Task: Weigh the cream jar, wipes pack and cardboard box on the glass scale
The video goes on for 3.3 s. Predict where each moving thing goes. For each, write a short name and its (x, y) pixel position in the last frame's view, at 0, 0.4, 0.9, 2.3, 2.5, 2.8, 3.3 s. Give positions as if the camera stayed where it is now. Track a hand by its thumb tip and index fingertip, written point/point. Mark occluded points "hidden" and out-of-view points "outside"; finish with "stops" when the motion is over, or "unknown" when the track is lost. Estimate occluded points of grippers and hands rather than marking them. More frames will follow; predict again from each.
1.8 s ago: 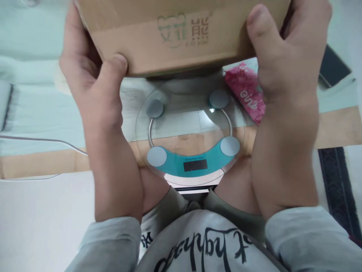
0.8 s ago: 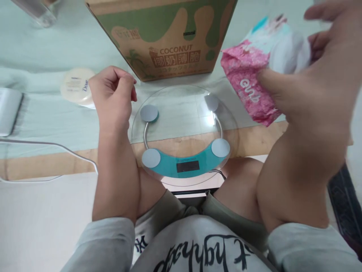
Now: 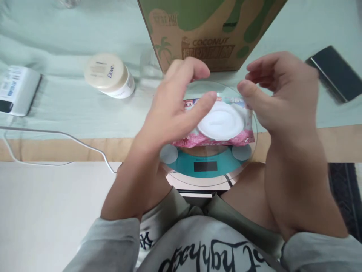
pink and blue wipes pack: (216, 122) (213, 123) (205, 123) (285, 90) (302, 92) stops
Dove cream jar: (110, 76) (110, 76) (110, 76) (107, 73) (109, 72) (178, 89) (215, 122)
left hand: (211, 91)/(207, 81) (217, 101)/(214, 79) (157, 93)/(149, 101) (127, 85)/(90, 62) (133, 76)/(86, 59) (199, 120)/(166, 59) (209, 155)/(198, 68)
right hand: (231, 86)/(236, 74) (223, 89)/(219, 92) (255, 79)/(265, 97) (280, 86)/(303, 51) (236, 92)/(233, 70) (223, 99)/(219, 88) (224, 100)/(220, 88)

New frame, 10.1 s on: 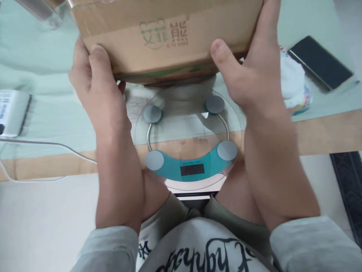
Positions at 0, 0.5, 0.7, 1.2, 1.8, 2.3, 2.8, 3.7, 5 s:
brown and green cardboard box: (169, 39) (175, 41) (171, 48) stops
pink and blue wipes pack: (291, 83) (291, 83) (291, 83) (270, 84) (183, 133) (193, 129) (190, 130) (191, 118) (272, 91)
left hand: (102, 52)/(108, 40) (121, 75)/(119, 55) (126, 79)/(126, 88) (152, 85)/(142, 101) (153, 88)/(144, 97) (154, 84)/(141, 99) (137, 78)/(152, 84) (53, 87)/(72, 91) unknown
right hand: (219, 46)/outside (232, 49)/(242, 9) (274, 47)/(287, 16) (254, 99)/(308, 44) (186, 147)/(171, 108) (219, 101)/(211, 102) (227, 71)/(201, 85) (190, 129)/(175, 87) (249, 97)/(281, 59)

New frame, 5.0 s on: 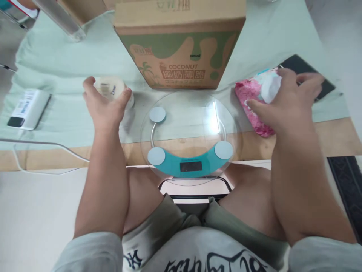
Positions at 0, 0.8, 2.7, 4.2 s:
pink and blue wipes pack: (265, 98) (269, 101) (269, 101) (231, 92)
Dove cream jar: hidden (188, 121) (109, 96) (109, 96)
right hand: (245, 103)/(273, 72) (213, 115)/(211, 103) (253, 95)/(296, 65) (216, 129)/(233, 83)

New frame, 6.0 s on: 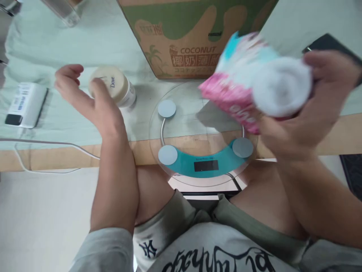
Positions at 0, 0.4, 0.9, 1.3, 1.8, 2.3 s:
pink and blue wipes pack: (257, 85) (289, 78) (294, 85) stops
Dove cream jar: (113, 87) (114, 86) (207, 119) (206, 119) (206, 119) (190, 101)
left hand: (108, 96)/(99, 79) (132, 85)/(88, 72) (217, 155)/(226, 86) (162, 101)/(163, 93) (171, 101)/(174, 91) (186, 143)/(173, 73)
right hand: (220, 120)/(221, 88) (256, 102)/(277, 59) (219, 120)/(220, 100) (223, 118)/(218, 105) stops

